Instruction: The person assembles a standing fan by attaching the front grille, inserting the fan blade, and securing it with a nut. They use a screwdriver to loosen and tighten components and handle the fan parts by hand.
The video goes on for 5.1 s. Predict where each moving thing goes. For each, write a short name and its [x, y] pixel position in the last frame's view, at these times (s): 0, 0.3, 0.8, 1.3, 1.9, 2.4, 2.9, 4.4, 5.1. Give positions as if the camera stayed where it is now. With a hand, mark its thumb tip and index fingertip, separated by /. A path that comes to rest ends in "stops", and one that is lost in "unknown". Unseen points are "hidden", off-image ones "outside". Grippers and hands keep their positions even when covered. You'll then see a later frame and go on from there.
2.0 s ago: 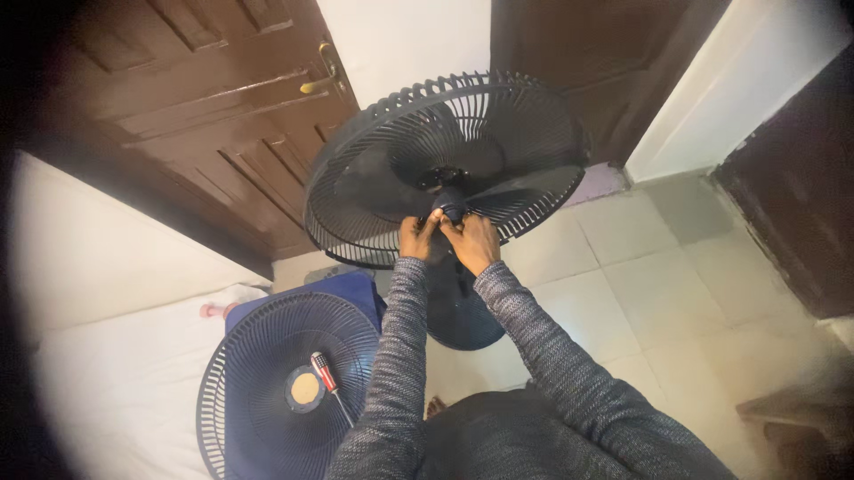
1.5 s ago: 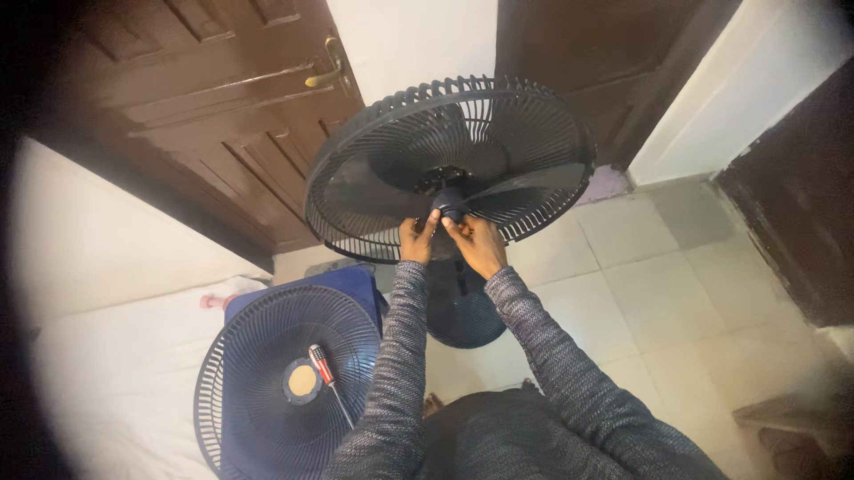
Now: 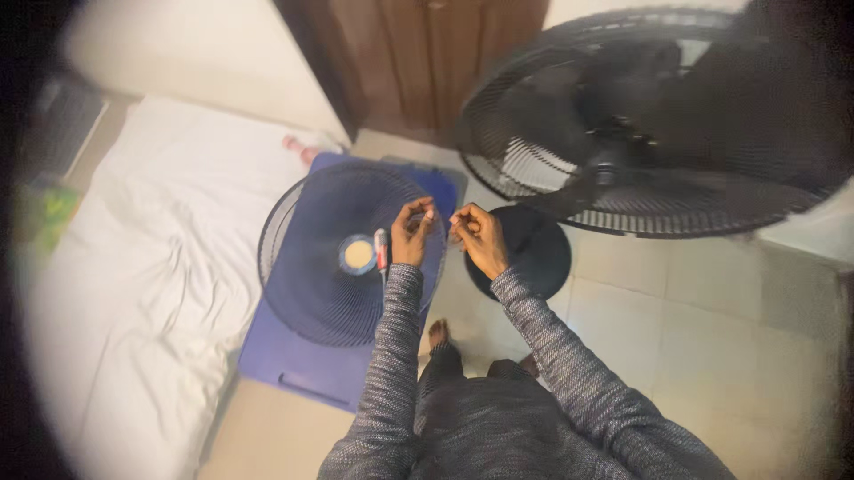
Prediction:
black front fan grille: [358, 253] [358, 253] [358, 253] [358, 253] [358, 253] [352, 250] [352, 239] [358, 228] [358, 228]
red and white handled screwdriver: [382, 259] [382, 259] [382, 259] [385, 254] [399, 256] [434, 273] [420, 234] [420, 310] [394, 311]
left hand: [431, 214]/[429, 202] [380, 242]/[374, 234] [385, 265]/[374, 256] [389, 265]/[386, 252] [393, 290]/[399, 286] [410, 319]/[408, 304] [404, 291]/[397, 277] [404, 339]/[393, 328] [383, 343]/[385, 335]
right hand: [452, 220]/[454, 223] [399, 243]/[397, 237] [391, 255]/[396, 241] [383, 255]/[395, 247] [405, 246]/[407, 249] [434, 264]/[435, 262] [424, 240]/[422, 231] [432, 300]/[447, 292] [431, 300]/[442, 279]

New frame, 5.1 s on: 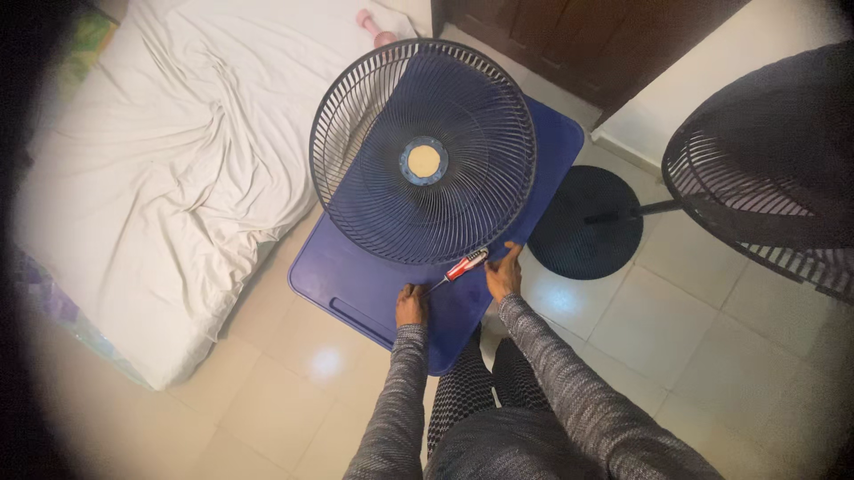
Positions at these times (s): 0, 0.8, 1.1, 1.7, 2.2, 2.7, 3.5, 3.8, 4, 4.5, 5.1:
black front fan grille: [423, 159] [425, 158] [423, 143] [497, 167] [691, 226] [797, 247] [832, 242] [816, 242] [813, 236] [844, 222] [853, 212]
left hand: [422, 293]/[425, 285] [421, 263]/[426, 257] [405, 230]/[410, 223] [460, 144]/[473, 118] [745, 187]/[765, 161] outside outside outside outside outside outside
right hand: [488, 263]/[506, 245] [490, 252]/[480, 234] [478, 222]/[479, 207] [596, 175]/[603, 143] outside outside outside outside outside outside outside

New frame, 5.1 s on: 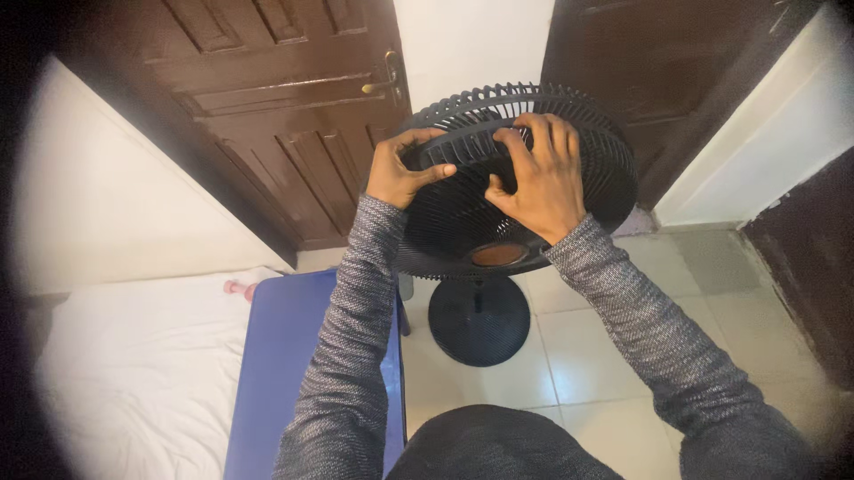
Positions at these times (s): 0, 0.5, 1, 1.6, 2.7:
black front fan grille: [504, 200] [501, 194] [496, 192] [495, 190] [496, 183]
left hand: [456, 173]/[442, 140] [454, 164]/[437, 126] [449, 128]/[448, 107] [447, 126]/[449, 109] [472, 156]/[454, 94]
right hand: [495, 179]/[502, 137] [483, 159]/[493, 133] [483, 154]/[492, 132] [477, 150]/[486, 126] [477, 145]/[484, 119]

